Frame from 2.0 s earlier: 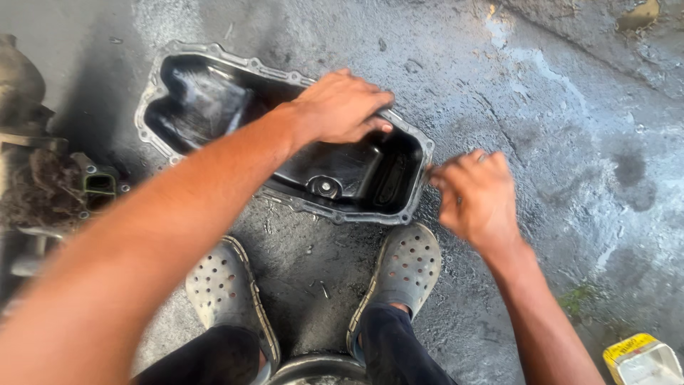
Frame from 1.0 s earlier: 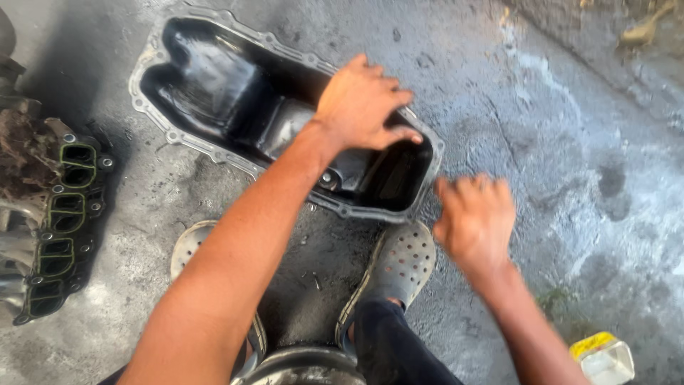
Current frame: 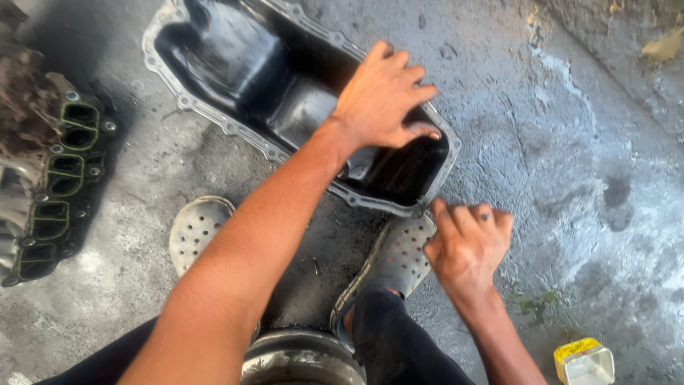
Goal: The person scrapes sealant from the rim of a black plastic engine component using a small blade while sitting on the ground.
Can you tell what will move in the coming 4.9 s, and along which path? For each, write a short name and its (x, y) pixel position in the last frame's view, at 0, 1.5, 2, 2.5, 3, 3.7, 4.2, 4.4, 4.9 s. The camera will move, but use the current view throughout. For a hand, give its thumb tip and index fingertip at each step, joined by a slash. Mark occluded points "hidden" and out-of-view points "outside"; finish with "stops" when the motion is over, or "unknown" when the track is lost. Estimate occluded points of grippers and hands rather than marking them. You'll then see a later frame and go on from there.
small scraper blade: (430, 207) (437, 190) (443, 181) (440, 194) (445, 171) (449, 175) (432, 202) (439, 195) (434, 185)
right hand: (450, 210)/(441, 186) (455, 198)/(445, 178) (455, 194)/(452, 184) (459, 203)/(448, 180) (456, 193)/(447, 177) (465, 200)/(452, 179) (446, 220)/(438, 191) (457, 211)/(447, 184) (445, 213)/(434, 192)

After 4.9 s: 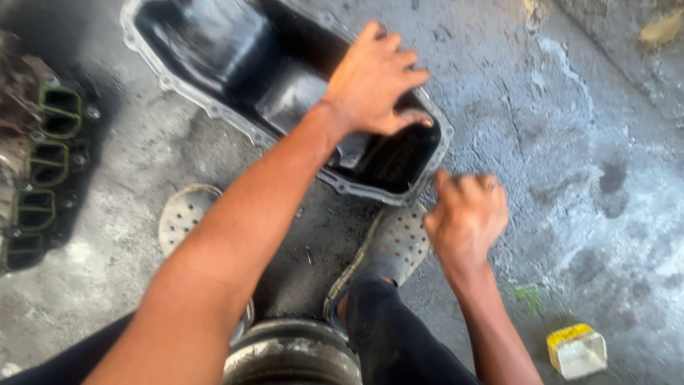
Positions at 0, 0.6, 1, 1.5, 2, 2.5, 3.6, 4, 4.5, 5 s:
small scraper blade: (434, 176) (425, 186) (420, 192) (412, 203) (408, 199) (404, 200) (413, 199) (417, 199) (412, 208) (435, 166)
right hand: (444, 205)/(434, 184) (408, 246)/(395, 224) (434, 200)/(431, 196) (434, 216)/(419, 199) (430, 211)/(414, 193) (429, 204)/(414, 191) (402, 235)/(392, 207) (430, 200)/(430, 193) (424, 205)/(416, 205) (450, 166)/(439, 166)

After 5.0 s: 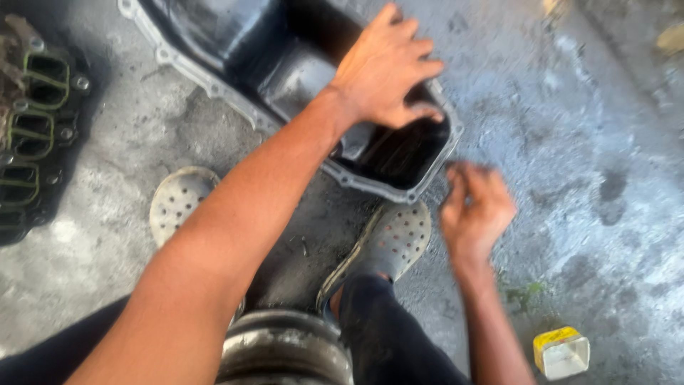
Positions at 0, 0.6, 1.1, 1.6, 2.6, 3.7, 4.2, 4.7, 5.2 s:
small scraper blade: (446, 165) (446, 175) (434, 178) (431, 185) (447, 159) (446, 157) (458, 142) (454, 143) (455, 137)
right hand: (461, 167)/(450, 165) (449, 183)/(447, 183) (447, 187)/(442, 192) (452, 187)/(446, 180) (467, 170)/(457, 142) (459, 176)/(453, 143) (482, 155)/(472, 149) (476, 154)/(456, 136) (477, 154)/(463, 135)

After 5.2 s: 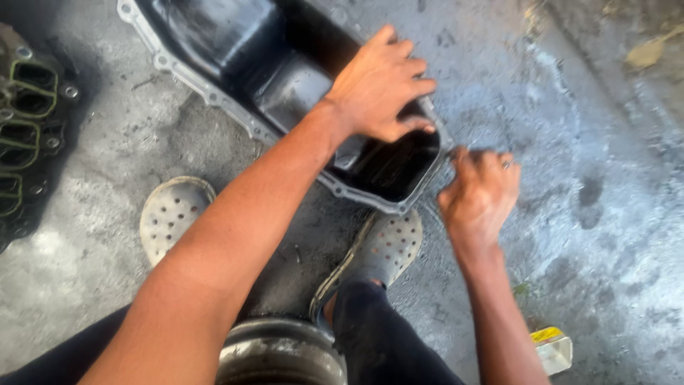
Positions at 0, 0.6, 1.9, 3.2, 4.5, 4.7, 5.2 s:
small scraper blade: (450, 153) (447, 147) (445, 168) (435, 182) (413, 200) (445, 152) (421, 185)
right hand: (472, 169)/(458, 152) (464, 169)/(457, 152) (464, 177)/(452, 167) (455, 192)/(439, 176) (437, 201)/(425, 184) (452, 175)/(443, 162) (433, 200)/(431, 177)

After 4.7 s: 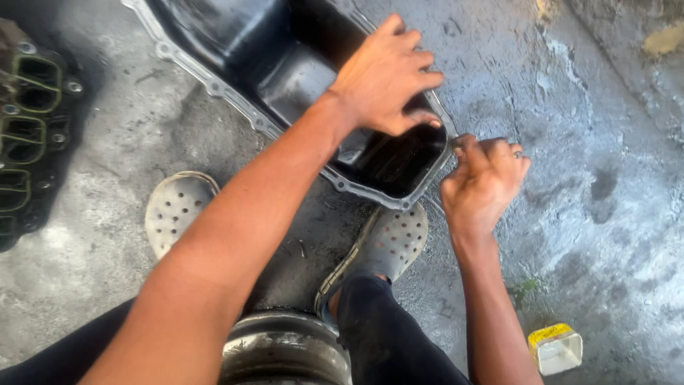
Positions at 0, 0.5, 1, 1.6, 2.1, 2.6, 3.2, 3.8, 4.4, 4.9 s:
black engine oil pan: (290, 78) (285, 75) (286, 77) (277, 82) (294, 73) (305, 78) (305, 78) (294, 82) (290, 77) (297, 78)
small scraper blade: (453, 143) (429, 178) (418, 187) (463, 197) (459, 210) (455, 208) (461, 170) (450, 146) (447, 143) (444, 158)
left hand: (432, 128)/(419, 91) (432, 125)/(425, 82) (433, 121)/(418, 81) (426, 121)/(411, 88) (411, 223)/(432, 183) (339, 266)/(352, 263) (426, 220)/(441, 138) (384, 225)/(420, 116) (379, 221)/(417, 119) (383, 220)/(415, 119)
right hand: (460, 167)/(451, 154) (441, 193)/(438, 169) (434, 191)/(424, 166) (462, 204)/(464, 193) (458, 219)/(463, 210) (454, 218)/(459, 207) (469, 180)/(469, 172) (469, 149)/(461, 147) (466, 148)/(458, 136) (464, 167)/(450, 150)

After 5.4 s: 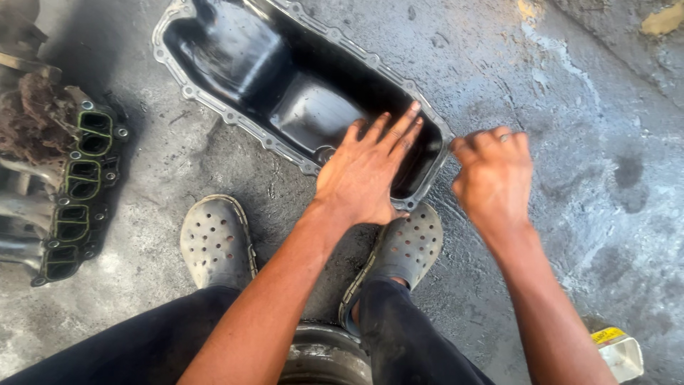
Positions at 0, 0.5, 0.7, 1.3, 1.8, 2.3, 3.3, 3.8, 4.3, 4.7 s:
small scraper blade: (449, 148) (451, 152) (445, 178) (462, 149) (457, 154) (459, 146) (454, 157) (437, 185) (429, 192) (425, 195)
left hand: (400, 225)/(415, 122) (401, 222)/(414, 120) (399, 224)/(418, 121) (396, 222)/(417, 123) (399, 223)/(419, 121) (401, 223)/(420, 122) (401, 224)/(417, 122) (397, 216)/(422, 116) (390, 213)/(422, 119) (388, 208)/(420, 116)
right hand: (475, 167)/(457, 146) (472, 173)/(453, 148) (476, 183)/(453, 170) (476, 150)/(476, 149) (475, 156)/(463, 153) (472, 153)/(464, 150) (460, 170)/(454, 165) (457, 178)/(450, 177) (448, 196)/(443, 202) (434, 197)/(430, 199)

